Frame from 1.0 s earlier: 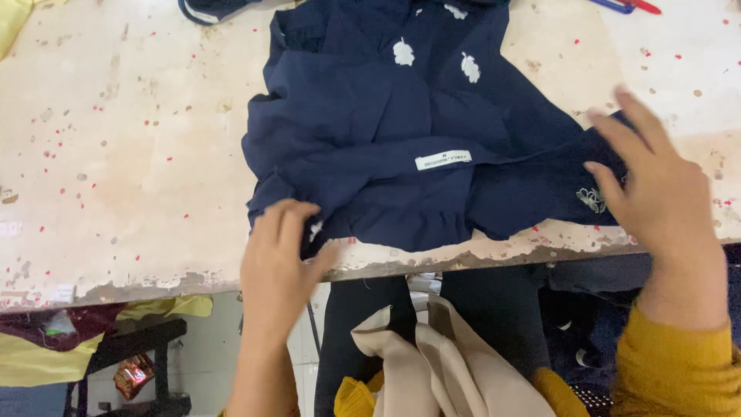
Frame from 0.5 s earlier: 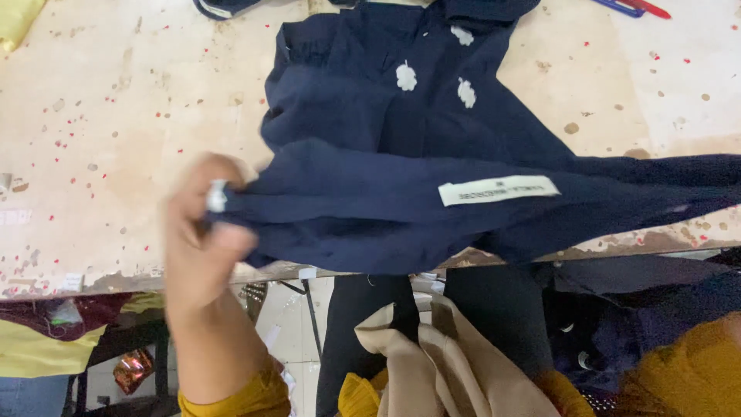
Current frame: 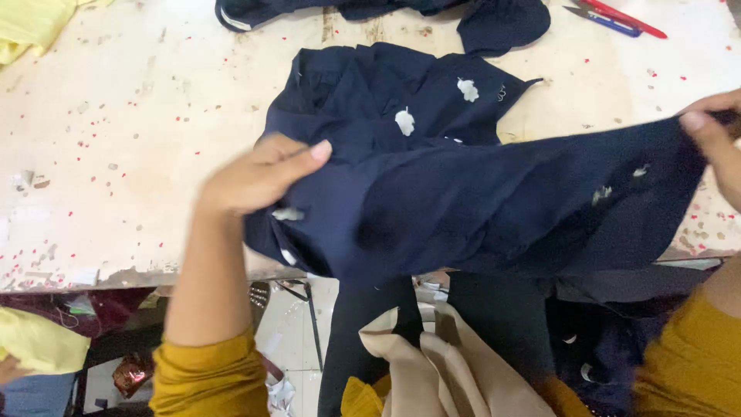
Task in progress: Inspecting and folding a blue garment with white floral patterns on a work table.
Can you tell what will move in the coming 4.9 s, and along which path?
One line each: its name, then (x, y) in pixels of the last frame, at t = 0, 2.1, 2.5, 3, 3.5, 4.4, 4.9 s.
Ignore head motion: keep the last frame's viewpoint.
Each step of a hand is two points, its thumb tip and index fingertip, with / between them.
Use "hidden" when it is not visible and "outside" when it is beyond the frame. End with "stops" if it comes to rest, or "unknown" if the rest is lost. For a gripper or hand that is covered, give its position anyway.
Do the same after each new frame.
navy blue garment with white floral patterns: (434, 180) (472, 98) (457, 134) (457, 134) (452, 150) (444, 133) (442, 137)
left hand: (326, 150)/(327, 191) (291, 201)/(325, 200) (415, 264)/(418, 229) (430, 266)/(417, 213) (320, 283)/(329, 248) (279, 182)/(264, 212) (279, 183)/(264, 213)
right hand: (692, 118)/(689, 117) (662, 216)/(645, 200) (534, 251)/(526, 214) (596, 243)/(596, 206) (636, 270)/(616, 247) (644, 180)/(643, 183) (646, 175)/(641, 177)

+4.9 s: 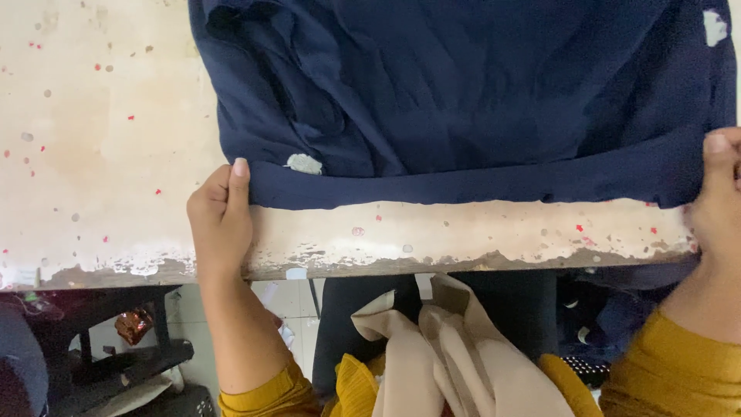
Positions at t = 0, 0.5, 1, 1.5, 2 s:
navy blue garment with white floral patterns: (463, 98) (451, 95) (425, 104) (436, 178) (421, 164)
left hand: (238, 164)/(223, 207) (167, 187)/(178, 181) (394, 336)/(397, 326) outside (26, 153)/(39, 198)
right hand: (720, 142)/(708, 141) (684, 171)/(679, 181) (566, 230)/(573, 205) (701, 233)/(679, 178) outside

